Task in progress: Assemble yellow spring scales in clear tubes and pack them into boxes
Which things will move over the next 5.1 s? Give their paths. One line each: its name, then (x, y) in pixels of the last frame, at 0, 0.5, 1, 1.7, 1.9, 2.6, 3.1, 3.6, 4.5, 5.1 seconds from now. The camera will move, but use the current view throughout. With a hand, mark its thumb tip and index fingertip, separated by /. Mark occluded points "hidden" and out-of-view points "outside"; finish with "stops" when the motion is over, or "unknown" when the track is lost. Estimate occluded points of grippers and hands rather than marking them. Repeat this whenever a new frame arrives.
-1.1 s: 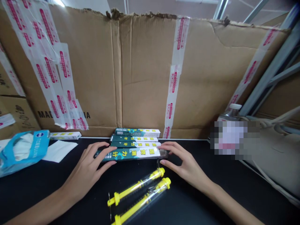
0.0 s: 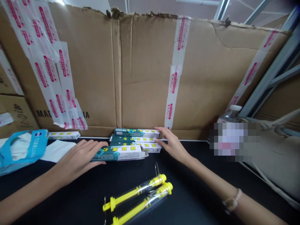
teal and white carton: (117, 149) (110, 148) (108, 147) stops
teal and white carton: (118, 157) (112, 157) (110, 155) stops
teal and white carton: (137, 133) (146, 127) (126, 177) (130, 178) (128, 175) (126, 174) (123, 170) (119, 160) stops
teal and white carton: (138, 146) (138, 146) (138, 146) (138, 146) (138, 146) (138, 146) (138, 146) (138, 146) (138, 146) (149, 151)
yellow spring scale: hidden hidden hidden hidden hidden hidden (163, 156) (156, 158) (140, 173) (140, 173)
left hand: (106, 161)/(108, 147) (105, 159)/(107, 142) (104, 190)/(104, 145) (113, 189)/(116, 167) (115, 188)/(115, 166) (113, 188)/(113, 167) (111, 180)/(110, 162) (105, 169)/(106, 158) (103, 169)/(112, 159) (106, 170)/(114, 160)
right hand: (155, 137)/(155, 130) (162, 131)/(163, 126) (157, 178)/(158, 163) (167, 163)/(159, 158) (164, 167)/(161, 169) (161, 171)/(156, 168) (182, 149)/(176, 147) (182, 148)/(177, 148) (165, 152)/(158, 144) (164, 153)/(161, 149)

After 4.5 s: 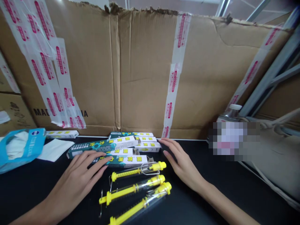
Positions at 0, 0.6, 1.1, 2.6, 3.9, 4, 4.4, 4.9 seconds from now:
teal and white carton: (142, 147) (147, 150) (165, 133) (128, 164) (124, 161) (124, 162) (125, 169) (127, 165)
left hand: (101, 168)/(110, 158) (103, 170)/(112, 160) (105, 172)/(109, 155) (101, 176)/(96, 167) (95, 168)/(93, 162) (95, 168)/(92, 162) (92, 175)/(91, 168) (96, 174)/(95, 166)
right hand: (164, 151)/(157, 143) (163, 152)/(160, 148) (186, 136)/(186, 129) (173, 151)/(169, 145) (173, 153)/(161, 154) (171, 154)/(161, 155) (167, 167)/(161, 159) (169, 158)/(165, 153)

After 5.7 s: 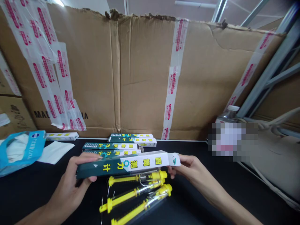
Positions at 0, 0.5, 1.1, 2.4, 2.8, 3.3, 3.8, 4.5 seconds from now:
teal and white carton: (127, 164) (128, 174) (133, 169) (116, 167) stops
yellow spring scale: hidden hidden hidden (138, 188) (136, 200) (133, 200) (131, 203) (135, 202)
left hand: (94, 168)/(93, 162) (87, 179)/(94, 174) (96, 176)/(96, 166) (96, 158)/(100, 144) (103, 167)/(108, 147) (103, 165)/(101, 147) (107, 170)/(111, 147) (103, 165)/(114, 151)
right hand: (166, 164)/(167, 171) (167, 171)/(175, 186) (169, 165)/(171, 163) (170, 166)/(170, 168) (167, 187)/(168, 188) (167, 176)/(165, 180) outside/(124, 214) (150, 148)/(147, 135)

